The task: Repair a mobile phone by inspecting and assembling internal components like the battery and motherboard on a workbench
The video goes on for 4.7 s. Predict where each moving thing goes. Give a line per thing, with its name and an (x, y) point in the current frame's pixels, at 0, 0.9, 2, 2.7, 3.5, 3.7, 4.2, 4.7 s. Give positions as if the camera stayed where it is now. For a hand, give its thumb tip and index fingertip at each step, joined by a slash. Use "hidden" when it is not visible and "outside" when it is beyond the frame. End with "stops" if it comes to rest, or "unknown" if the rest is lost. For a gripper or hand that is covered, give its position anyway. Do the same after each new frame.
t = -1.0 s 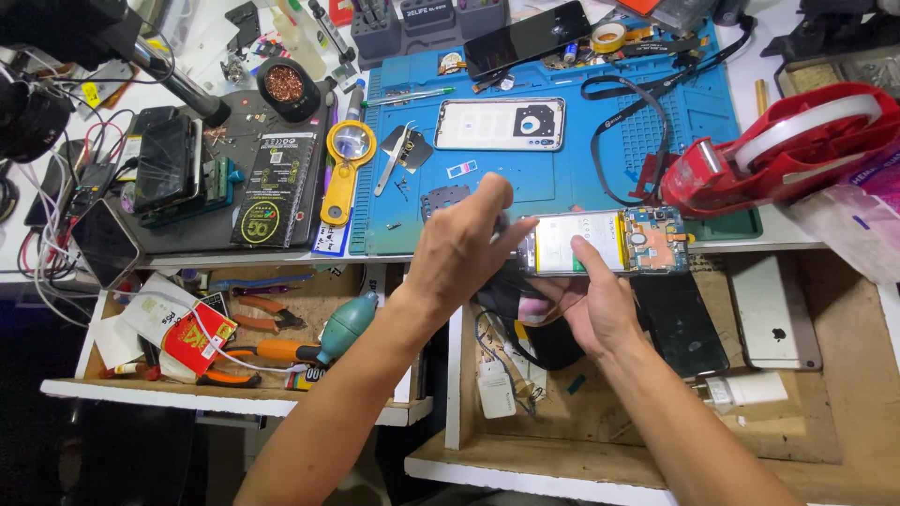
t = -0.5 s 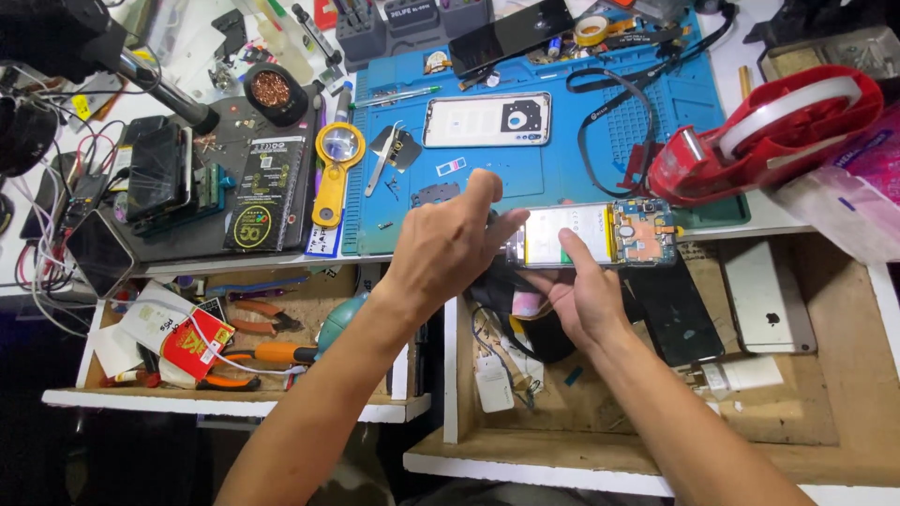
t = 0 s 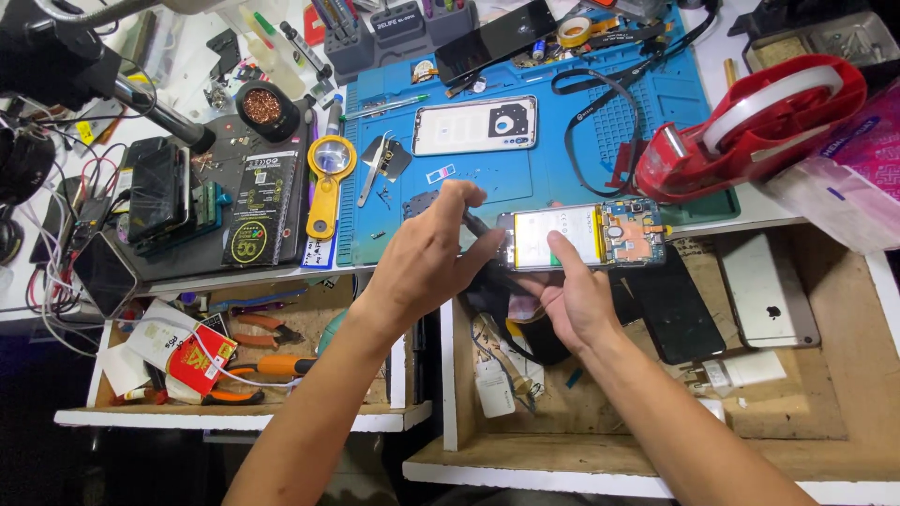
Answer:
opened phone with exposed battery and motherboard: (581, 236) (580, 235) (581, 246) (584, 255) (582, 250) (579, 239) (579, 237) (558, 241)
gray precision screwdriver: (477, 225) (408, 194) (434, 169) (436, 168) (435, 169) (428, 169) (386, 209) (430, 295)
left hand: (501, 235)/(477, 201) (416, 188)/(383, 181) (443, 170)/(414, 172) (443, 169)/(415, 171) (442, 170)/(414, 171) (434, 169)/(406, 169) (411, 206)/(359, 200) (443, 296)/(406, 309)
right hand: (553, 229)/(552, 231) (551, 228)/(549, 229) (552, 239)/(565, 221) (556, 249)/(571, 232) (553, 244)/(564, 224) (547, 237)/(554, 213) (552, 234)/(548, 213) (528, 249)/(527, 213)

